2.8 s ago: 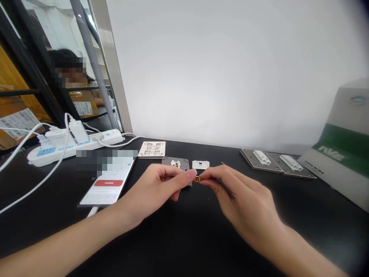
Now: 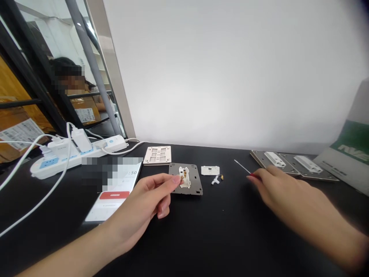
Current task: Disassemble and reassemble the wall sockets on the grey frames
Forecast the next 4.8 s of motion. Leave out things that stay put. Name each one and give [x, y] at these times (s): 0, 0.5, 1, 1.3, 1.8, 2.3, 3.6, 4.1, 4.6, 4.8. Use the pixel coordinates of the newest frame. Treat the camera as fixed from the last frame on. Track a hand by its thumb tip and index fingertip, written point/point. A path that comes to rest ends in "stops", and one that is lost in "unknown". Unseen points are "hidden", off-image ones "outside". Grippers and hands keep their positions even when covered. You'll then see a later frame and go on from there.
grey socket frame with white housing: [186, 178] [186, 178] [186, 178] [182, 181] [186, 184] [186, 199] [186, 198] [191, 198] [190, 197] [187, 197]
small brass terminal block: [182, 178] [183, 180] [182, 179] [185, 174] [184, 178] [186, 190] [188, 189] stops
red and blue screwdriver: [252, 175] [252, 180] [251, 187] stops
small white T-shaped plastic piece: [216, 181] [216, 181] [216, 181] [216, 181] [216, 181] [216, 181] [216, 181] [216, 181] [216, 187] [218, 189]
left hand: [181, 176]/[183, 191] [181, 177]/[181, 194] [175, 173]/[177, 192] [188, 195]/[181, 157] [186, 209]/[185, 162] [186, 230]/[186, 172] [188, 225]/[189, 184] [190, 221]/[193, 181] [189, 221]/[193, 181] [186, 218]/[191, 180]
right hand: [252, 179]/[261, 188] [221, 188]/[218, 182] [185, 182]/[187, 188] [188, 176]/[191, 182] [190, 179]/[193, 187] [195, 188]/[194, 199] [209, 199]/[199, 202] [231, 184]/[219, 176] [224, 190]/[217, 184] [219, 172]/[213, 165]

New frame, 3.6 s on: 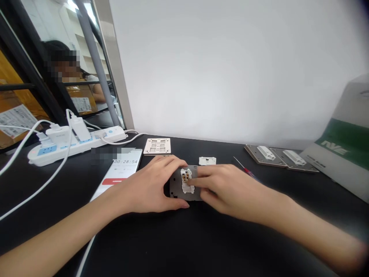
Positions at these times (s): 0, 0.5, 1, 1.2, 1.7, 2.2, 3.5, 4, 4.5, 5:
grey socket frame with white housing: [187, 183] [191, 184] [190, 183] [188, 182] [182, 167] stops
white rectangular plastic cover: [208, 161] [208, 161] [208, 161] [208, 161] [191, 170] [192, 176] [198, 189] [199, 189] [203, 176] [184, 159]
small white T-shaped plastic piece: [213, 170] [213, 170] [214, 176] [215, 177] [214, 177] [213, 176] [199, 189] [199, 189] [201, 177] [185, 158]
left hand: [188, 206]/[189, 171] [189, 203]/[193, 168] [189, 203]/[193, 169] [187, 200]/[192, 167] [188, 170]/[190, 160] [190, 170]/[189, 179] [201, 185]/[205, 189] [199, 184]/[204, 188] [198, 173]/[201, 177] [187, 162]/[187, 165]
right hand: [207, 184]/[198, 187] [227, 173]/[217, 166] [221, 177]/[215, 172] [217, 162]/[211, 156] [198, 165]/[196, 169] [222, 179]/[215, 177] [210, 192]/[203, 195] [201, 186]/[194, 185] [214, 179]/[203, 176] [230, 167]/[221, 163]

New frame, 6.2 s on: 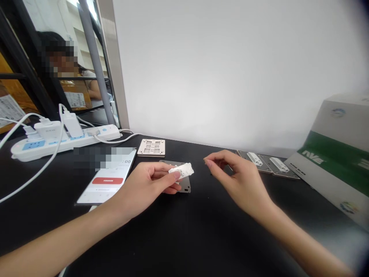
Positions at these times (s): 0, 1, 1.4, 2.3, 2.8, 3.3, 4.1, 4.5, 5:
grey socket frame with white housing: [178, 182] [178, 182] [174, 176] [174, 189] [174, 188] [176, 187] [174, 198] stops
white rectangular plastic cover: [182, 171] [190, 183] [205, 182] stops
small white T-shaped plastic piece: [182, 170] [191, 182] [205, 181] stops
tiny brass contact piece: [205, 160] hidden hidden [213, 174] [211, 172] [211, 173] [184, 176] [179, 175] [181, 179]
left hand: [184, 172]/[185, 177] [192, 182]/[194, 189] [182, 187]/[175, 157] [185, 208]/[178, 166] [185, 204]/[178, 167] [183, 203]/[179, 169] [180, 180]/[189, 179] [176, 176]/[179, 180] [177, 178]/[177, 182]
right hand: [208, 164]/[205, 164] [193, 188]/[186, 177] [205, 186]/[202, 168] [218, 171]/[217, 176] [215, 173]/[213, 177] [216, 174]/[214, 175] [185, 178]/[195, 179] [179, 174]/[180, 181] [182, 179]/[182, 185]

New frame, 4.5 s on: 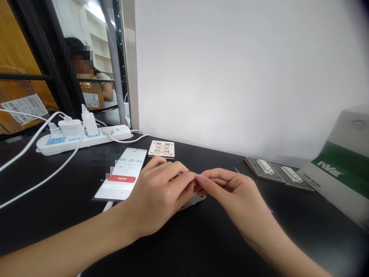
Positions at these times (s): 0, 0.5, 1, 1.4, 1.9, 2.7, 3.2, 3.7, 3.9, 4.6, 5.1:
grey socket frame with white housing: [193, 199] [193, 199] [186, 187] [186, 192] [187, 192] [186, 194] [188, 193] [192, 195] [193, 193] [199, 198] [199, 198]
white rectangular plastic cover: [216, 188] [216, 188] [216, 188] [216, 188] [216, 188] [216, 188] [216, 188] [219, 186] [222, 180] [203, 181] [202, 175]
small white T-shaped plastic piece: [215, 187] [215, 187] [215, 187] [215, 187] [215, 187] [215, 187] [215, 187] [218, 186] [221, 180] [201, 177] [199, 172]
tiny brass contact piece: [195, 178] [195, 182] [195, 181] [184, 183] [186, 186] [186, 190] hidden hidden hidden hidden hidden
left hand: [192, 179]/[194, 183] [192, 181]/[191, 185] [194, 197]/[193, 170] [193, 211]/[187, 160] [195, 210]/[193, 162] [194, 210]/[190, 164] [200, 218]/[190, 166] [198, 213]/[191, 173] [196, 200]/[192, 167] [204, 184]/[206, 174] [208, 181]/[207, 174]
right hand: [196, 177]/[196, 183] [197, 182]/[195, 188] [198, 183]/[197, 188] [187, 184]/[189, 188] [192, 189]/[196, 197] [193, 193]/[190, 202] [229, 174]/[223, 168] [224, 191]/[220, 186] [225, 185]/[219, 183] [223, 178]/[216, 173] [218, 186]/[213, 166]

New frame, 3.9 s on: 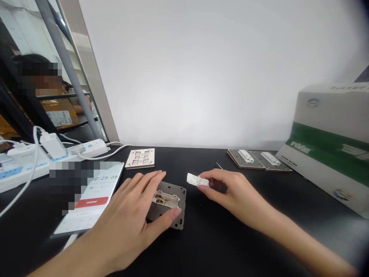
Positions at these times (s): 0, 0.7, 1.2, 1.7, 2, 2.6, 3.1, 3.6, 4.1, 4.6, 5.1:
grey socket frame with white housing: [166, 202] [164, 210] [164, 210] [164, 210] [161, 205] [168, 207] [168, 209] [167, 209] [166, 210] [169, 212] [172, 215]
small brass terminal block: hidden hidden hidden hidden [156, 201] [162, 206] [164, 209] [165, 209] [164, 208] hidden hidden
white rectangular plastic cover: [198, 181] [166, 190] [162, 185] [172, 187] [181, 192] [184, 197] [178, 201] [174, 202] [171, 203] [166, 204] [169, 208]
small white T-shaped plastic piece: [198, 181] [169, 185] [163, 181] [171, 189] [173, 192] [175, 198] [177, 202] hidden hidden hidden hidden
left hand: [170, 210]/[166, 173] [169, 193]/[173, 181] [170, 190]/[172, 181] [179, 199]/[182, 190] [175, 228]/[172, 178] [166, 232]/[164, 173] [177, 237]/[164, 178] [178, 238]/[165, 176] [178, 237]/[165, 176] [179, 237]/[166, 179] [173, 219]/[170, 186]
right hand: [200, 186]/[197, 184] [187, 182]/[185, 176] [184, 192]/[177, 171] [180, 195]/[174, 181] [181, 199]/[180, 187] [186, 204]/[180, 194] [185, 208]/[178, 197] [184, 208]/[174, 200] [183, 209]/[171, 202] [180, 207]/[168, 206] [176, 210]/[170, 218]

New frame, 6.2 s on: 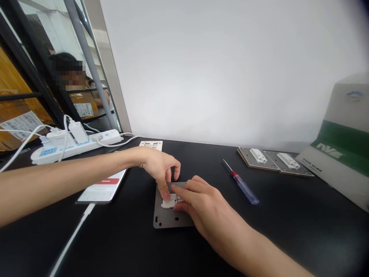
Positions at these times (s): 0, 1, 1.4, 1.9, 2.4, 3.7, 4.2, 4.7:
grey socket frame with white housing: [174, 206] [180, 184] [177, 187] [179, 190] [181, 191] [180, 173] [199, 180] [200, 188]
white rectangular plastic cover: [172, 201] [179, 184] [177, 187] [180, 190] [181, 191] [178, 169] [196, 174] [198, 186]
left hand: [166, 205]/[175, 181] [184, 202]/[172, 147] [177, 181]/[184, 175] [179, 187]/[186, 179] [181, 186]/[187, 178] [172, 165]/[180, 170] [167, 160]/[163, 164] [166, 163]/[165, 139]
right hand: [182, 202]/[173, 207] [185, 183]/[178, 170] [186, 187]/[178, 174] [182, 192]/[179, 178] [185, 186]/[183, 180] [204, 176]/[186, 161] [201, 176]/[195, 169] [198, 184]/[196, 180]

